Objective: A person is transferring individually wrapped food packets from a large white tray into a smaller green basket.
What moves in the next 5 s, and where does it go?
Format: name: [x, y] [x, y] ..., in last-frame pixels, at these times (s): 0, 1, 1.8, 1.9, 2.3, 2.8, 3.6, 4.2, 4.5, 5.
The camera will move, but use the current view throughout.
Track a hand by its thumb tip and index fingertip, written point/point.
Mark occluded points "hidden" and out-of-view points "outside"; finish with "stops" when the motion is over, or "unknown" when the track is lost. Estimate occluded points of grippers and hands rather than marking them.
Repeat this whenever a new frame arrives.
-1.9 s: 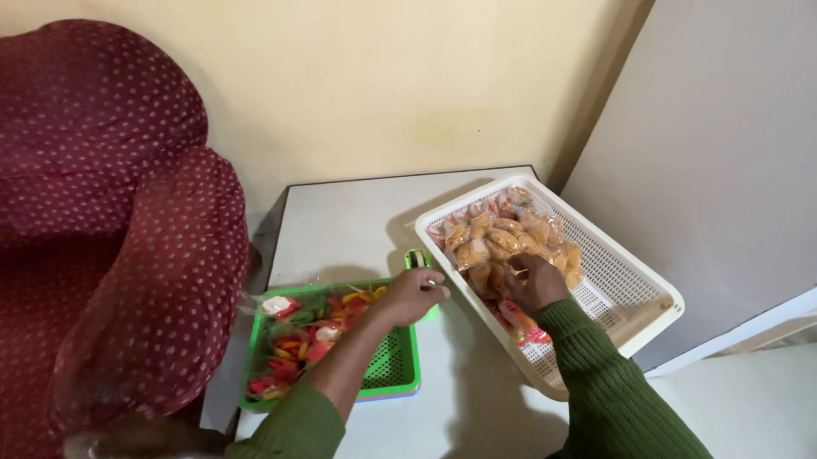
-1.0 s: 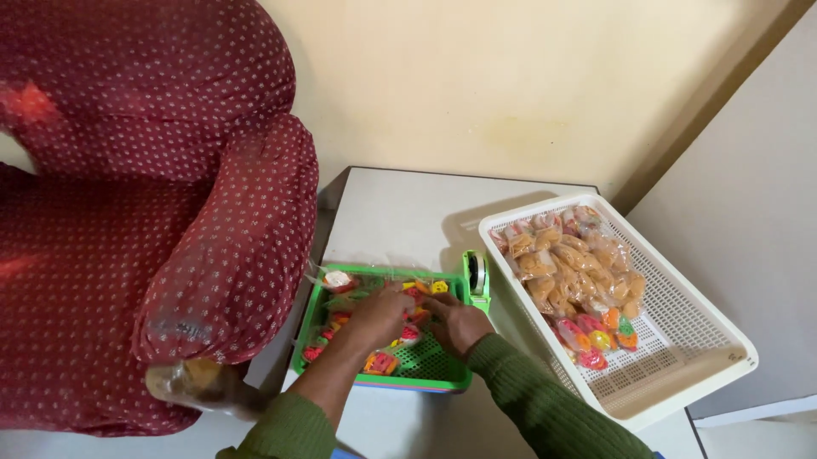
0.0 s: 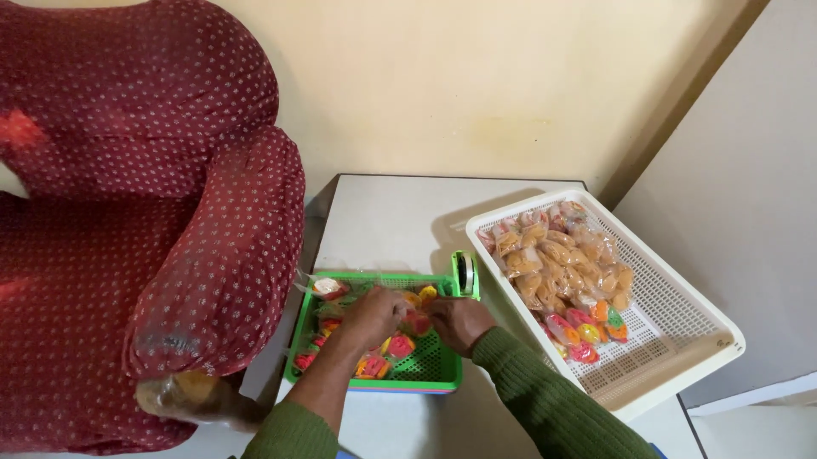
clear packet of colourful wheel snacks, green wheel in front: [416, 320] [431, 333] [438, 312] [435, 311] [425, 309] [432, 306] [431, 307] [427, 311] stops
left hand: [400, 320]/[401, 324] [418, 325]/[420, 326] [429, 303]/[425, 303] [430, 297]/[427, 297] [427, 283]/[428, 273] [442, 283]/[437, 267] [429, 271]/[433, 268] [425, 267]/[426, 265] [425, 268]/[425, 266] [433, 272]/[435, 268]
right hand: [429, 317]/[430, 319] [449, 322]/[444, 321] [461, 295]/[462, 288] [454, 298]/[463, 257] [429, 294]/[430, 289] [447, 281]/[447, 276] [442, 282]/[445, 280] [439, 286]/[439, 282] [440, 293]/[433, 289] [440, 286]/[439, 285]

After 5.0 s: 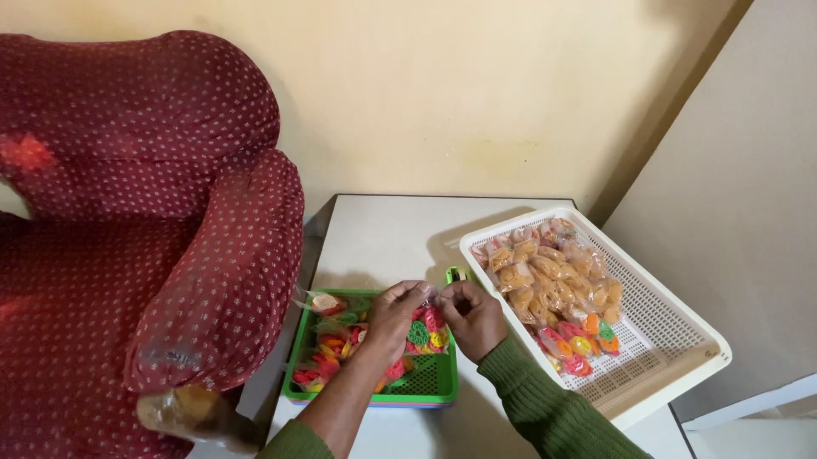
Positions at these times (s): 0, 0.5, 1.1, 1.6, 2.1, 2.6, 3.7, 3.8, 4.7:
clear packet of colourful wheel snacks, green wheel in front: [426, 328] [420, 330] [426, 332] [433, 325] [436, 330] stops
left hand: [430, 286]/[432, 283] [425, 285]/[425, 281] [431, 290]/[433, 288] [442, 295]/[439, 295] [444, 302]/[443, 301] [441, 306]/[436, 299] [449, 305]/[448, 305] [447, 305]/[447, 307] [443, 302]/[441, 297]

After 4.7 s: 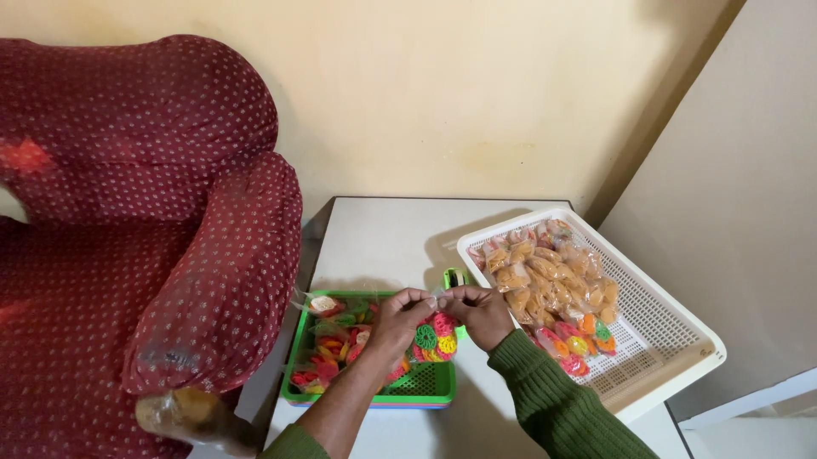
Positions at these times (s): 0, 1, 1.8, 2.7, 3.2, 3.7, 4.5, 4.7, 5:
clear packet of colourful wheel snacks, green wheel in front: [434, 335] [432, 340] [435, 335] [439, 330] [441, 324] [439, 325] [438, 316] [434, 312] [427, 312]
left hand: [440, 303]/[438, 298] [431, 310]/[435, 301] [442, 307]/[441, 306] [448, 319]/[446, 299] [442, 313]/[444, 298] [439, 301]/[440, 296] [440, 299]/[437, 289] [433, 298]/[429, 287] [429, 301]/[425, 293]
right hand: [434, 301]/[436, 296] [447, 307]/[442, 304] [437, 307]/[444, 292] [451, 308]/[444, 304] [460, 284]/[459, 290] [446, 306]/[449, 298] [442, 306]/[446, 295] [469, 291]/[471, 291] [468, 307]/[470, 305]

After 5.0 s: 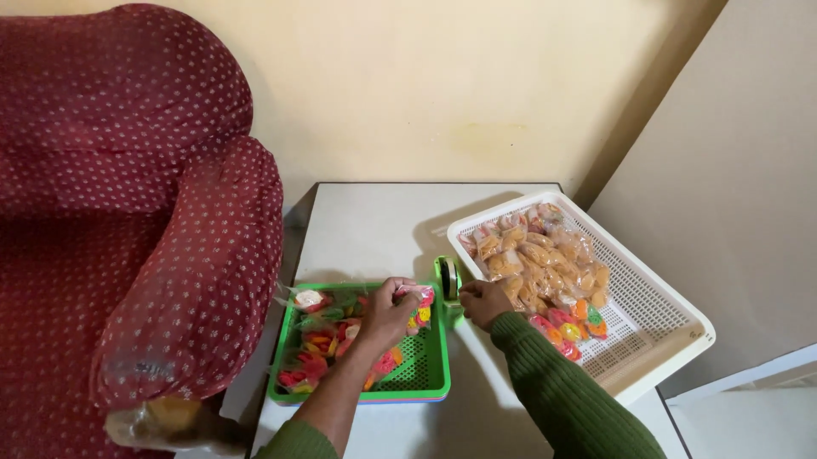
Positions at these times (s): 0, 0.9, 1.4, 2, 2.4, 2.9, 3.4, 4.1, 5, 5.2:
right hand: [459, 296]/[460, 294] [454, 303]/[454, 307] [471, 334]/[462, 317] [453, 319]/[456, 320] [456, 312]/[457, 322] [449, 305]/[446, 307] [424, 293]/[424, 296] [425, 295]/[424, 298] [418, 295]/[419, 296] [414, 304]/[416, 293]

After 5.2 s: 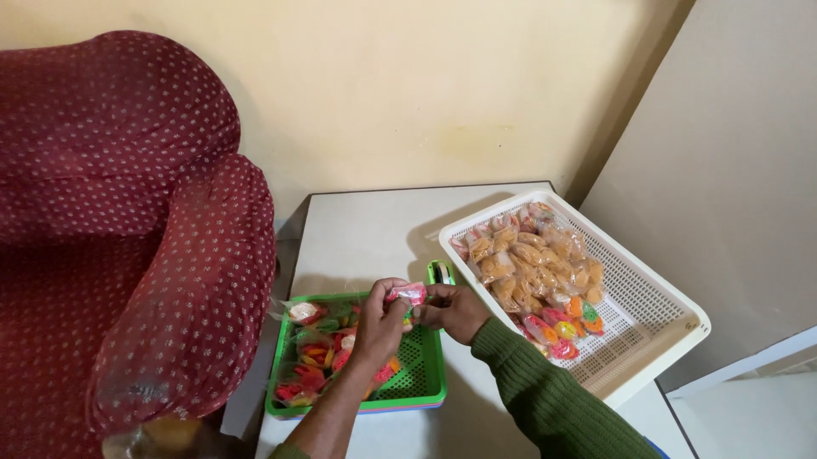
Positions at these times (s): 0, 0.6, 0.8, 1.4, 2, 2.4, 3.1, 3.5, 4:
clear packet of colourful wheel snacks, green wheel in front: [408, 305] [407, 309] [409, 311] [457, 296] [521, 294] [519, 294] [519, 310] [523, 312] [528, 316]
left hand: [406, 301]/[407, 283] [405, 304]/[407, 287] [405, 304]/[409, 289] [455, 311]/[450, 278] [517, 310]/[510, 301] [515, 308]/[512, 301] [473, 315]/[467, 300] [410, 314]/[407, 300] [399, 308]/[406, 279]
right hand: [408, 311]/[411, 300] [415, 305]/[413, 309] [411, 312]/[414, 312] [469, 313]/[464, 296] [527, 306]/[528, 286] [522, 306]/[530, 281] [522, 284]/[531, 260] [495, 289]/[502, 270] [438, 302]/[432, 275]

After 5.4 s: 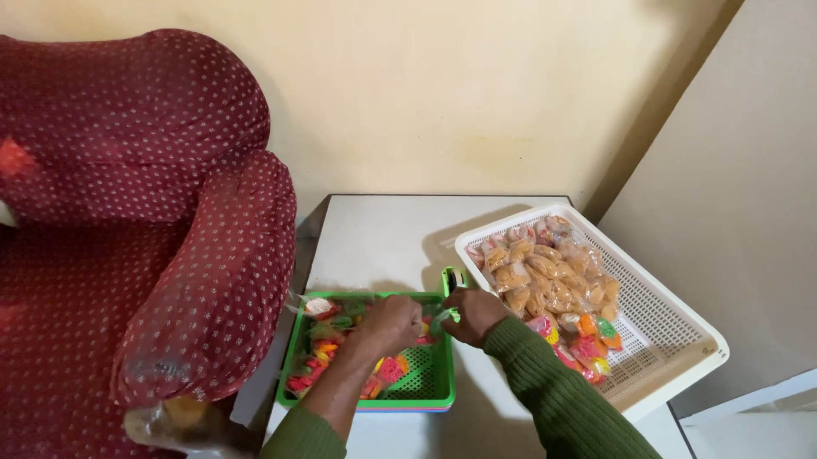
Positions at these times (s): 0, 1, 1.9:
left hand: [416, 329]/[414, 336] [417, 302]/[414, 296] [433, 297]/[433, 295]
right hand: [444, 321]/[444, 310] [422, 307]/[421, 299] [437, 295]/[440, 291]

